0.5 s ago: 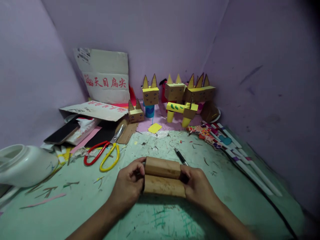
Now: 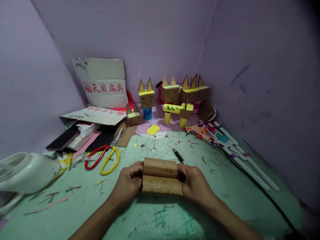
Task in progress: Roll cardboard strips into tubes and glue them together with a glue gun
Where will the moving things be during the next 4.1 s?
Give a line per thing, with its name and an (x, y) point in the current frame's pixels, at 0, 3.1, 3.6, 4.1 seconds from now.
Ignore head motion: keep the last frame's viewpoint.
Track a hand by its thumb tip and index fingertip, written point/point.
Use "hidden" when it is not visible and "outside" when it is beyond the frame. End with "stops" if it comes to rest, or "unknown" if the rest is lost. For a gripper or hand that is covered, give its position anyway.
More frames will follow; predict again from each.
rolled brown cardboard strip: (162, 177) hidden hidden (146, 173)
right hand: (177, 182)/(174, 183) (176, 174)/(174, 172) (177, 187)/(180, 186) (182, 166)/(175, 164)

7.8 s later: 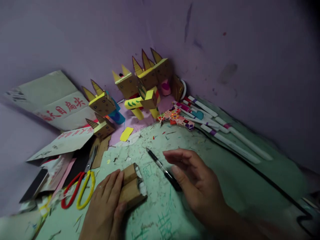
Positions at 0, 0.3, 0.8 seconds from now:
right hand: (173, 166)/(168, 156) (174, 170)/(169, 157) (173, 170)/(163, 162)

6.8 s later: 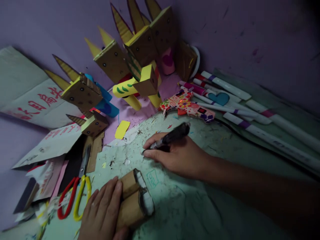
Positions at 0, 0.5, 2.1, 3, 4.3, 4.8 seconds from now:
rolled brown cardboard strip: (134, 199) (132, 203) outside (97, 185) (121, 194) (115, 206)
black pen: (167, 139) (151, 159) (151, 159) (236, 117) hidden hidden
left hand: (120, 220)/(121, 187) (125, 220)/(119, 189) outside/(116, 185) (74, 195)/(86, 180) (112, 214)/(121, 186) (113, 211)/(124, 195)
right hand: (146, 153)/(143, 151) (162, 147)/(138, 136) outside/(125, 221) (240, 133)/(237, 122) (120, 158)/(126, 138) (90, 208)/(108, 184)

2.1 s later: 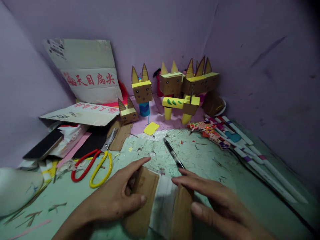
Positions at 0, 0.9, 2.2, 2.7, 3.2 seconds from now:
rolled brown cardboard strip: (160, 204) (135, 158) (165, 167) (166, 171) (158, 162)
black pen: (174, 156) (248, 150) hidden hidden hidden
left hand: (149, 198)/(152, 163) (121, 157)/(125, 151) (153, 180)/(148, 168) (153, 178)/(154, 173) (146, 168)/(145, 171)
right hand: (188, 203)/(175, 181) (251, 158)/(246, 153) (188, 140)/(177, 132) (184, 155)/(167, 155) (180, 150)/(175, 142)

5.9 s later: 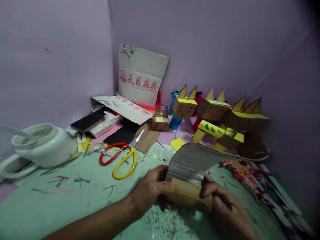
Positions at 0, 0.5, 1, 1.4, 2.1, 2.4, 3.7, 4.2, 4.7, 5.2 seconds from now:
rolled brown cardboard strip: (193, 177) (199, 179) (204, 182) (187, 193) (183, 180) (179, 177) (198, 200) (190, 190) (189, 182) (189, 173)
left hand: (177, 187)/(179, 174) (183, 205)/(186, 175) (186, 202)/(178, 164) (177, 178)/(170, 176) (168, 168)/(160, 175) (168, 167)/(161, 174) (182, 196)/(183, 204) (195, 233)/(186, 177) unknown
right hand: (211, 191)/(204, 195) (206, 181)/(205, 181) (212, 177)/(208, 175) (196, 183)/(188, 178) (225, 178)/(201, 175) (205, 193)/(194, 175) (196, 186)/(195, 188) (198, 179)/(198, 189) (198, 178)/(196, 190) (201, 205)/(206, 169)

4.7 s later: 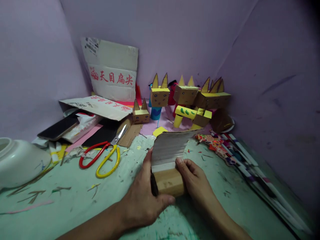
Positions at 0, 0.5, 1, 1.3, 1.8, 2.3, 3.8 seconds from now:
rolled brown cardboard strip: (169, 163) (165, 155) (162, 165) (160, 167) (163, 169) (161, 167) (165, 158)
right hand: (175, 157)/(176, 168) (176, 178)/(180, 148) (169, 194)/(161, 172) (170, 194)/(160, 176) (168, 197)/(158, 180) (165, 192)/(154, 174) (176, 172)/(173, 154)

